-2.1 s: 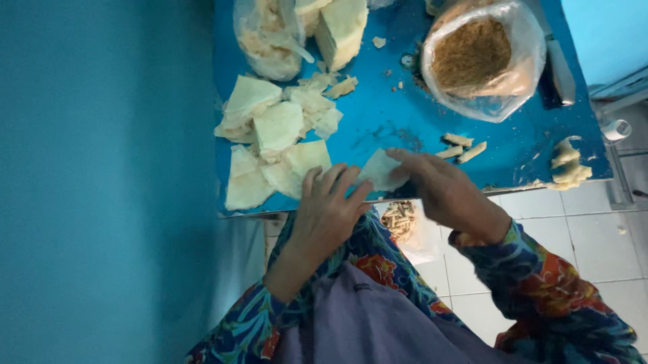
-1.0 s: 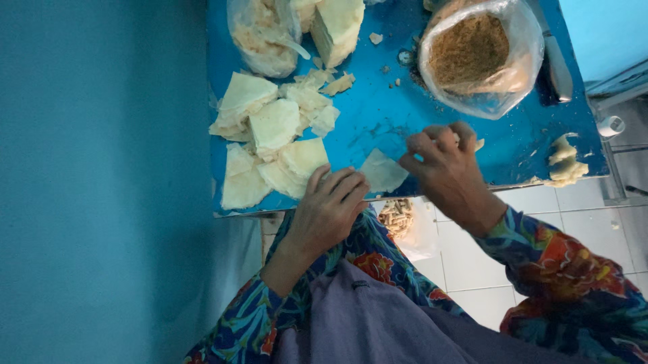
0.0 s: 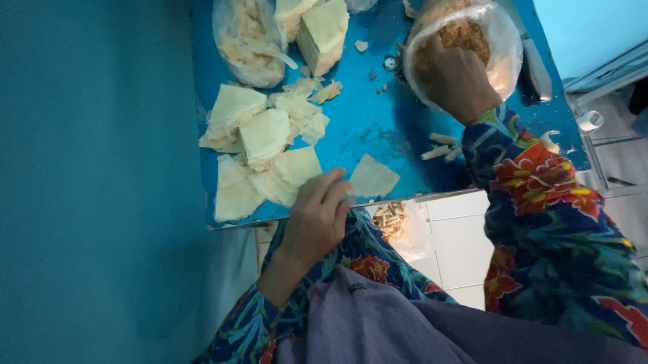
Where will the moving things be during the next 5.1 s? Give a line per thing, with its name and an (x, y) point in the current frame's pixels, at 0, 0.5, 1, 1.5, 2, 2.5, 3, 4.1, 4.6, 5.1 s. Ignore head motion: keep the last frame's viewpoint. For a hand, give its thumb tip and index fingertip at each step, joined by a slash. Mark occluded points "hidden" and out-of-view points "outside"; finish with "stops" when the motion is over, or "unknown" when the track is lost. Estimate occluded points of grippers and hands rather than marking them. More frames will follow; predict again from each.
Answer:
thin pale pastry wrapper: (373, 177) (373, 177) (373, 177) (374, 178) (373, 177) (369, 170) (368, 169) (368, 172) (362, 161) (428, 145)
left hand: (351, 201)/(347, 185) (351, 190)/(340, 182) (350, 190)/(342, 185) (353, 187)/(346, 185) (358, 200)/(367, 185) (360, 190)/(364, 179) (363, 196)/(365, 183) (355, 189)/(357, 180) (369, 170)/(349, 131) (297, 189)/(290, 176)
right hand: (423, 74)/(433, 40) (450, 61)/(461, 42) (380, 191)/(367, 177) (409, 181)/(394, 165) (392, 186)/(391, 157) (381, 196)/(372, 151) (381, 186)/(373, 142) (383, 183)/(378, 137) (394, 183)/(369, 142) (427, 151)/(436, 111)

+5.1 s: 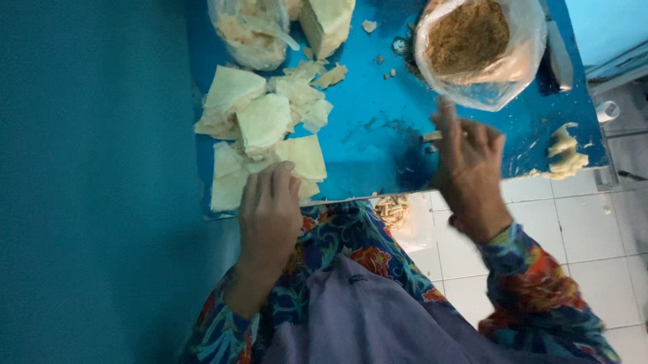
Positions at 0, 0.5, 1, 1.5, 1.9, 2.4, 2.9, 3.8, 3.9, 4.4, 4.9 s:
thin pale pastry wrapper: hidden (299, 160) (402, 109) (375, 161) (373, 162) (373, 162) (373, 162) (373, 162) (371, 162) (377, 163) (373, 160)
left hand: (297, 179)/(289, 165) (296, 169)/(277, 150) (305, 165)/(293, 144) (363, 202)/(362, 179) (362, 202)/(363, 181) (362, 201)/(363, 181) (353, 183)/(343, 166) (354, 174)/(351, 171) (354, 173)/(351, 171) (355, 179)/(358, 164) (362, 185)/(367, 175)
right hand: (434, 142)/(446, 99) (319, 148)/(323, 101) (416, 115)/(426, 74) (425, 160)/(383, 138) (394, 153)/(371, 126) (434, 159)/(409, 159) (436, 44)/(434, 33) (388, 178)/(368, 163) (404, 180)/(379, 162) (404, 167)/(401, 128) (396, 179)/(383, 139)

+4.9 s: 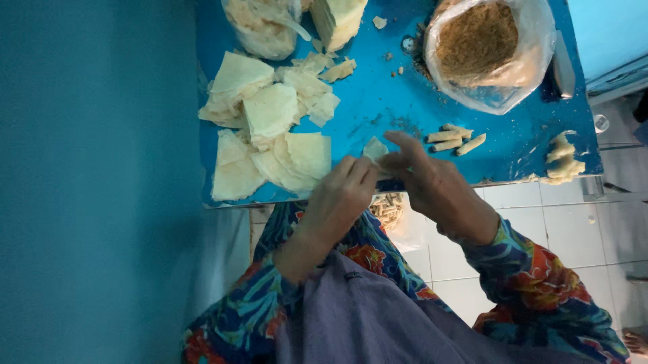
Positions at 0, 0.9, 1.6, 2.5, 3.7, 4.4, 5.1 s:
thin pale pastry wrapper: (377, 158) (376, 149) (375, 160) (370, 151) (462, 155) stops
left hand: (363, 183)/(369, 173) (365, 171)/(367, 160) (359, 168)/(364, 156) (302, 145)/(295, 130) (351, 193)/(355, 172) (353, 194)/(357, 176) (349, 194)/(356, 177)
right hand: (399, 179)/(389, 137) (383, 165)/(380, 124) (386, 165)/(382, 124) (378, 158)/(380, 121) (548, 180)/(532, 151) (570, 200)/(544, 179) (536, 204)/(522, 172)

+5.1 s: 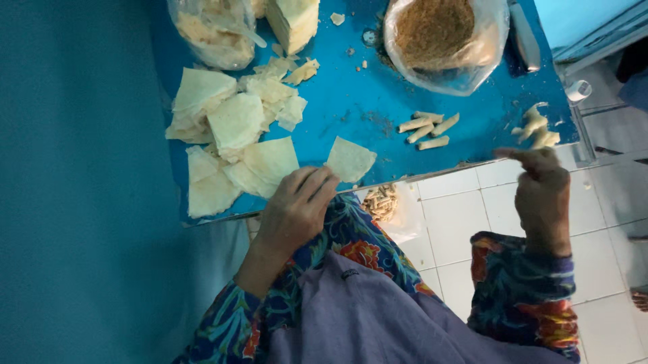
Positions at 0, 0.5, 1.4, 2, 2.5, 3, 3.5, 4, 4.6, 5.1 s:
thin pale pastry wrapper: (349, 161) (349, 161) (338, 173) (345, 166) stops
left hand: (330, 194)/(334, 177) (331, 200)/(333, 184) (333, 197)/(337, 184) (332, 199)/(335, 185) (333, 190)/(329, 181) (335, 186)/(320, 177) (319, 185)/(328, 166) (319, 181)/(322, 171) (327, 183)/(330, 167) (335, 201)/(342, 173)
right hand: (519, 181)/(500, 150) (392, 169)/(348, 153) (364, 177)/(345, 142) (375, 173)/(342, 149) (435, 41)/(425, 30) (402, 39)/outside (420, 45)/(428, 15) (366, 183)/(340, 167) (376, 162)/(365, 133) (370, 175)/(351, 142)

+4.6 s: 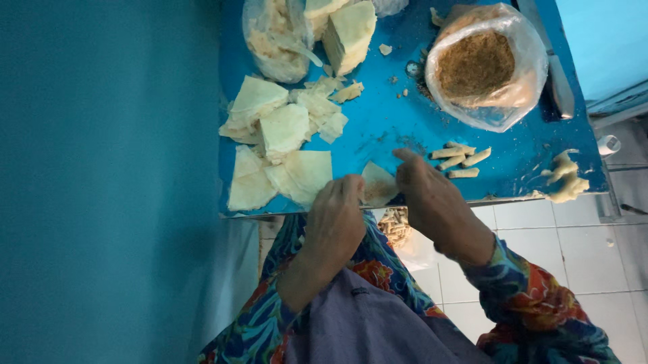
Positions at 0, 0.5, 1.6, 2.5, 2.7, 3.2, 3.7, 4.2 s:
thin pale pastry wrapper: (378, 186) (375, 182) (372, 180) (371, 174) (368, 165) (459, 161) (467, 154) (467, 154)
thin pale pastry wrapper: hidden hidden hidden hidden hidden hidden (341, 169) (355, 165)
left hand: (354, 198)/(360, 184) (360, 217)/(371, 191) (366, 183)/(366, 179) (358, 197)/(356, 177) (375, 179)/(360, 142) (313, 159)/(312, 159) (333, 149)/(330, 141) (358, 165)/(353, 150)
right hand: (405, 186)/(399, 156) (397, 197)/(385, 164) (378, 188)/(371, 145) (392, 195)/(375, 157) (397, 183)/(377, 148) (447, 158)/(462, 120) (340, 197)/(356, 147) (373, 173)/(389, 126)

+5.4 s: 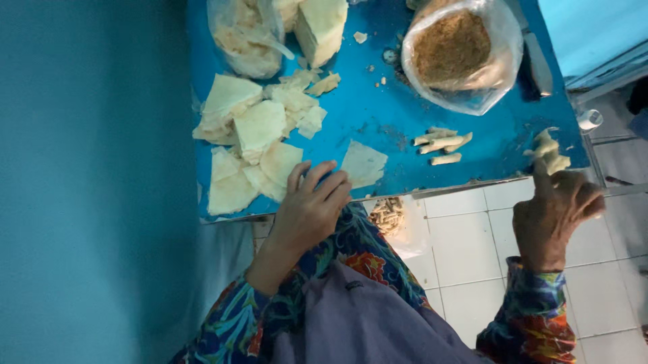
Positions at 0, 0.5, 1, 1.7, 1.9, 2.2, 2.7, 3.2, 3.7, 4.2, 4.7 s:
left hand: (347, 199)/(347, 185) (350, 199)/(354, 178) (354, 198)/(355, 182) (350, 195)/(353, 182) (347, 196)/(349, 185) (347, 183)/(332, 175) (342, 181)/(333, 177) (346, 181)/(336, 181) (342, 181)/(334, 181) (348, 179)/(344, 172) (346, 194)/(362, 174)
right hand: (548, 206)/(533, 174) (543, 178)/(519, 167) (385, 161)/(359, 140) (458, 95)/(437, 82) (426, 55)/(428, 41) (418, 57)/(422, 34) (415, 67)/(429, 34) (420, 96)/(426, 76) (386, 176)/(365, 163) (386, 166)/(381, 134) (392, 168)/(376, 133)

